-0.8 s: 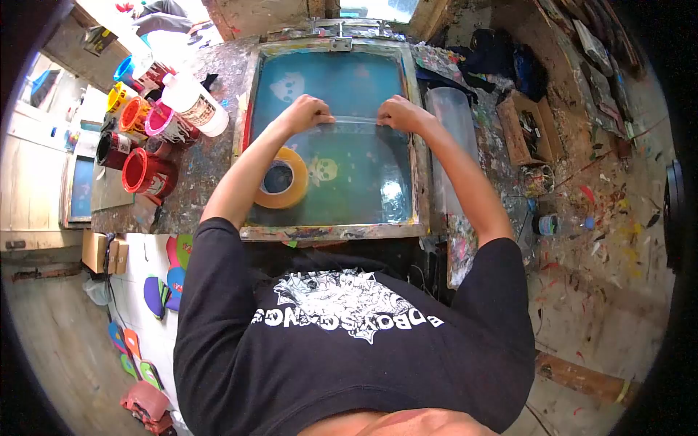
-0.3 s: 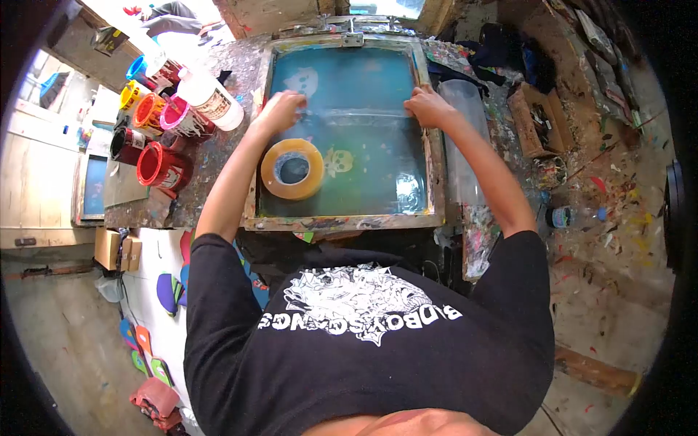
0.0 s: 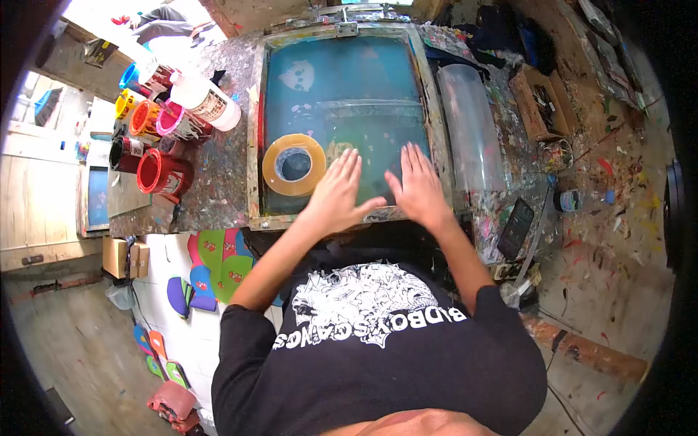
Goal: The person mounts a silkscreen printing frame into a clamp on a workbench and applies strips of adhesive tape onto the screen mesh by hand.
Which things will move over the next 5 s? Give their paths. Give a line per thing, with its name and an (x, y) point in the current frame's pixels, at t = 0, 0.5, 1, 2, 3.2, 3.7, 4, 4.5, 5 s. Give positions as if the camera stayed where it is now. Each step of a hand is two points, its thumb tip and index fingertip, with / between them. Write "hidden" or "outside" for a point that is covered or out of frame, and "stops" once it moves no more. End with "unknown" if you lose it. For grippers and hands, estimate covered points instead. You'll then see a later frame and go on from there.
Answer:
roll of yellowish clear tape: (293, 165) (293, 165) (293, 165) (228, 41) (232, 50) stops
wooden silkscreen frame with blue mesh: (347, 118) (347, 118) (347, 118) (347, 118) (365, 90) (253, 15) (347, 115) (347, 126) (347, 126)
translucent plastic sheet: (470, 128) (470, 128) (470, 128) (470, 128) (444, 180) (454, 139) stops
left hand: (378, 199)/(353, 155) (385, 226)/(373, 176) (379, 226)/(358, 192) (362, 216)/(353, 209) (393, 157)/(346, 134) (410, 4)/outside (387, 200)/(358, 179) (377, 223)/(356, 211) (378, 223)/(358, 210)
right hand: (391, 172)/(408, 144) (352, 158)/(354, 131) (328, 167)/(330, 146) (238, 55)/(229, 44) (470, 165)/(471, 160) (472, 113)/(481, 109) (479, 98)/(488, 92) (486, 88)/(493, 86) (483, 91)/(491, 94)

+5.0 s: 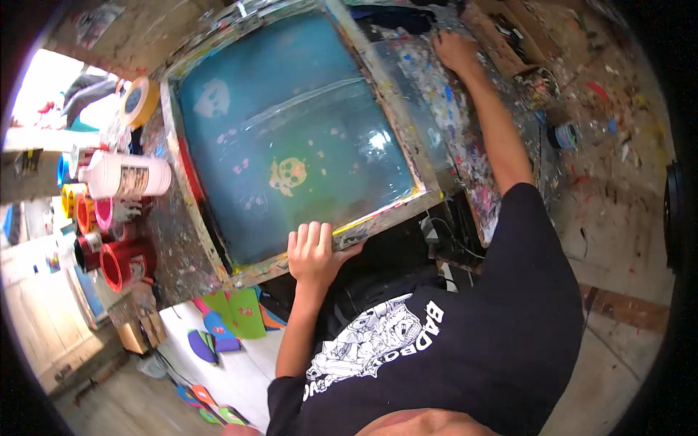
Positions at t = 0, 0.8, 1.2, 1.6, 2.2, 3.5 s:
left hand: (358, 240)/(328, 237) (358, 238)/(328, 240) (359, 239)/(329, 239) (311, 269)/(286, 258) (278, 282)/(229, 267) (296, 269)/(270, 261)
right hand: (433, 36)/(443, 37) (469, 85)/(473, 81) (484, 122)/(489, 126) (486, 118)/(488, 130) (441, 129)/(454, 116) (426, 132)/(436, 99)

